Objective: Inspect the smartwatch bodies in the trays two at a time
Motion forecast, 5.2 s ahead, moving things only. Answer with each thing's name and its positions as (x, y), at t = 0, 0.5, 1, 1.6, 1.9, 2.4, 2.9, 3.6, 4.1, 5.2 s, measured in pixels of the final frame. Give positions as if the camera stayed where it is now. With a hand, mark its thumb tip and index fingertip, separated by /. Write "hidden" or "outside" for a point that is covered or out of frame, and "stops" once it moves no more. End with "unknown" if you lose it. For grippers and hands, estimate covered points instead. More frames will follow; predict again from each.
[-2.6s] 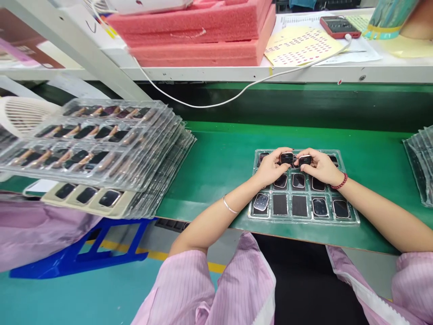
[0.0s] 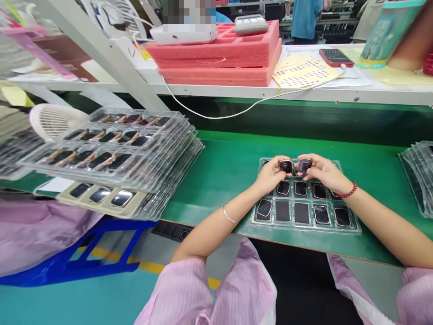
rose-gold smartwatch body: (286, 166) (268, 186) (279, 174) (285, 169) (284, 169) (285, 168) (292, 169) (291, 171) (292, 170) (284, 204)
rose-gold smartwatch body: (304, 165) (353, 190) (322, 176) (304, 168) (304, 169) (302, 171) (299, 169) (299, 172) (299, 172) (310, 198)
left hand: (287, 175)/(289, 162) (273, 204)/(286, 165) (271, 196)/(287, 161) (289, 174)/(290, 164) (288, 175)/(289, 165) (289, 176)/(290, 160) (293, 176)/(293, 159) (294, 177)/(294, 164) (294, 177)/(293, 164) (290, 201)/(290, 200)
right hand: (303, 171)/(298, 160) (334, 191)/(313, 159) unknown

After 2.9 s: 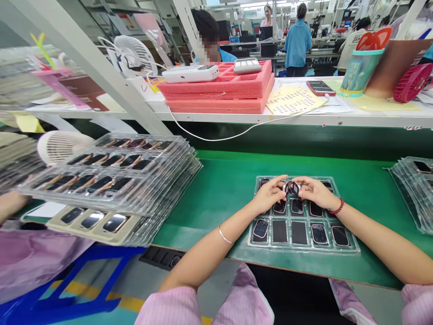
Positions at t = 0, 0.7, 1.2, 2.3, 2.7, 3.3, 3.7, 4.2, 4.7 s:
rose-gold smartwatch body: (288, 188) (287, 190) (288, 188) (282, 225) (281, 227) (279, 231) stops
rose-gold smartwatch body: (295, 188) (295, 191) (294, 190) (307, 217) (303, 224) (299, 233) stops
rose-gold smartwatch body: (319, 234) (319, 234) (319, 234) (319, 234) (319, 234) (293, 191) (289, 184) (292, 190) (289, 187)
rose-gold smartwatch body: (340, 236) (340, 236) (340, 236) (341, 237) (341, 238) (316, 197) (306, 183) (302, 191) (305, 186)
left hand: (289, 195)/(289, 178) (289, 196)/(289, 183) (289, 196)/(288, 182) (287, 221)/(287, 220) (309, 235)/(308, 228) (300, 195)/(301, 189) (290, 185)/(290, 172) (293, 190)/(293, 181) (289, 195)/(294, 181)
right hand: (296, 194)/(291, 183) (295, 198)/(290, 187) (295, 198)/(290, 186) (296, 215)/(297, 218) (335, 229)/(341, 234) (311, 198)/(312, 194) (309, 184)/(300, 174) (304, 195)/(297, 185) (304, 192)/(298, 179)

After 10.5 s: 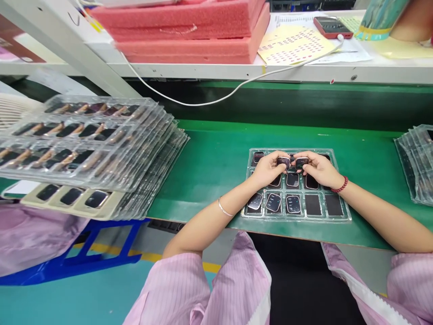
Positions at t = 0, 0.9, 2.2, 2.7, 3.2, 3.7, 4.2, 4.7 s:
right hand: (301, 168)/(293, 158) (300, 169)/(292, 158) (304, 171)/(292, 158) (302, 170)/(292, 159) (301, 171)/(293, 159) (301, 168)/(293, 161) (299, 167)/(296, 169) (298, 173)/(295, 168)

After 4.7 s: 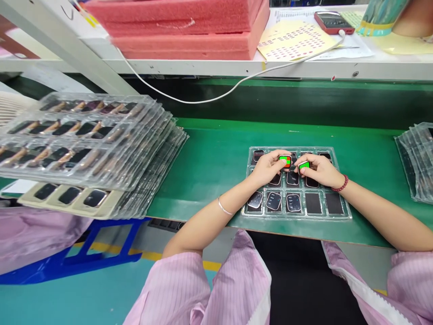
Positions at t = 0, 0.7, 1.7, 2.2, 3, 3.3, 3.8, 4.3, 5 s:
rose-gold smartwatch body: (285, 162) (285, 162) (282, 162) (282, 163) (283, 161) (283, 160) (282, 151) (279, 147) (287, 160)
rose-gold smartwatch body: (304, 167) (301, 165) (303, 168) (301, 164) (301, 165) (300, 163) (302, 156) (311, 145) (305, 160)
left hand: (289, 161)/(291, 156) (289, 168)/(291, 155) (290, 166)/(290, 163) (286, 168)/(289, 157) (286, 167)/(289, 157) (287, 169)/(289, 152) (287, 158)/(287, 147) (276, 144)/(287, 152) (287, 169)/(292, 157)
right hand: (298, 172)/(295, 167) (298, 172)/(292, 163) (302, 164)/(294, 164) (302, 171)/(292, 160) (302, 171)/(292, 160) (300, 171)/(292, 155) (308, 152)/(298, 149) (317, 142)/(301, 151) (300, 169)/(298, 157)

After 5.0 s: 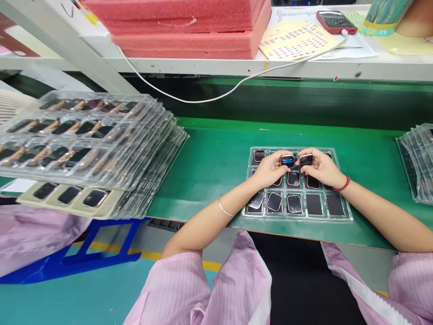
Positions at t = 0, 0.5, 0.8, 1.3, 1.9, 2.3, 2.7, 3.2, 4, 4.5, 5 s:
rose-gold smartwatch body: (288, 161) (287, 163) (287, 163) (288, 163) (288, 165) (287, 166) (287, 165) (288, 163) outside outside (344, 199)
rose-gold smartwatch body: (306, 161) (306, 163) (305, 163) (306, 163) (306, 164) (306, 166) (306, 165) (306, 163) (305, 161) outside hidden
right hand: (301, 170)/(299, 158) (301, 170)/(299, 161) (301, 171)/(299, 161) (302, 171)/(299, 162) (302, 171)/(298, 162) (301, 167)/(297, 162) (300, 169)/(297, 163) (301, 172)/(298, 163) (301, 168)/(298, 159) outside unknown

